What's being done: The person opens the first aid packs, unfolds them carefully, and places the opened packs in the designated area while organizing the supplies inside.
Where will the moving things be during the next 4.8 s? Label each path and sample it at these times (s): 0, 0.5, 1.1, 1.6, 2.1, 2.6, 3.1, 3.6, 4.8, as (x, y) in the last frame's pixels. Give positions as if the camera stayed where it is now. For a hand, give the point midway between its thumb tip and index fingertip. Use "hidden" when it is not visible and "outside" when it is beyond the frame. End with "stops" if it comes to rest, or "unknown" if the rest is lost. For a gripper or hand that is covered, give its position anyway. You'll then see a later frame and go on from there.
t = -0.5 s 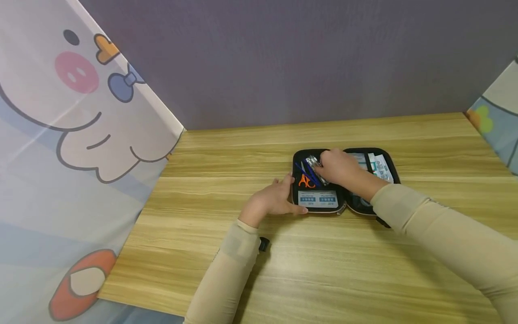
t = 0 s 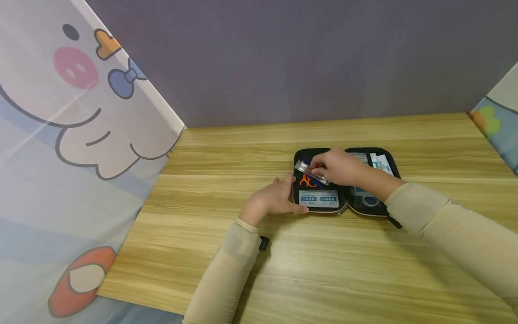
clear packet of cotton swabs: (312, 173) (311, 179) (313, 182) (312, 185) (318, 200) stops
blue plastic tweezers: (315, 177) (315, 177) (315, 177) (315, 177) (315, 177) (315, 177) (315, 177) (314, 167) (314, 165)
right hand: (314, 173) (317, 184) (324, 188) (316, 187) (307, 193) (306, 194) (308, 193) (317, 174) (312, 186)

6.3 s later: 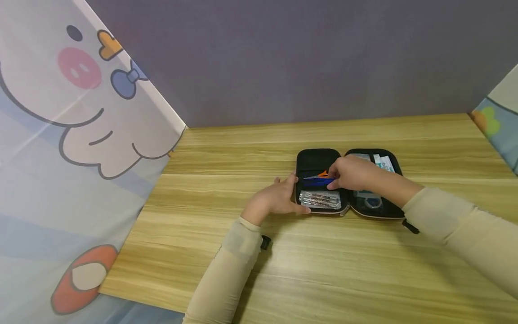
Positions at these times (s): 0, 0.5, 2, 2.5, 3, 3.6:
orange-handled scissors: (319, 176) (323, 176) (318, 160) stops
blue plastic tweezers: (318, 182) (320, 173) (316, 160) stops
black zippered first aid case: (349, 183) (349, 183) (349, 183) (349, 183) (351, 182) (336, 184)
right hand: (331, 186) (332, 183) (332, 170) (336, 173) (364, 169) (393, 189)

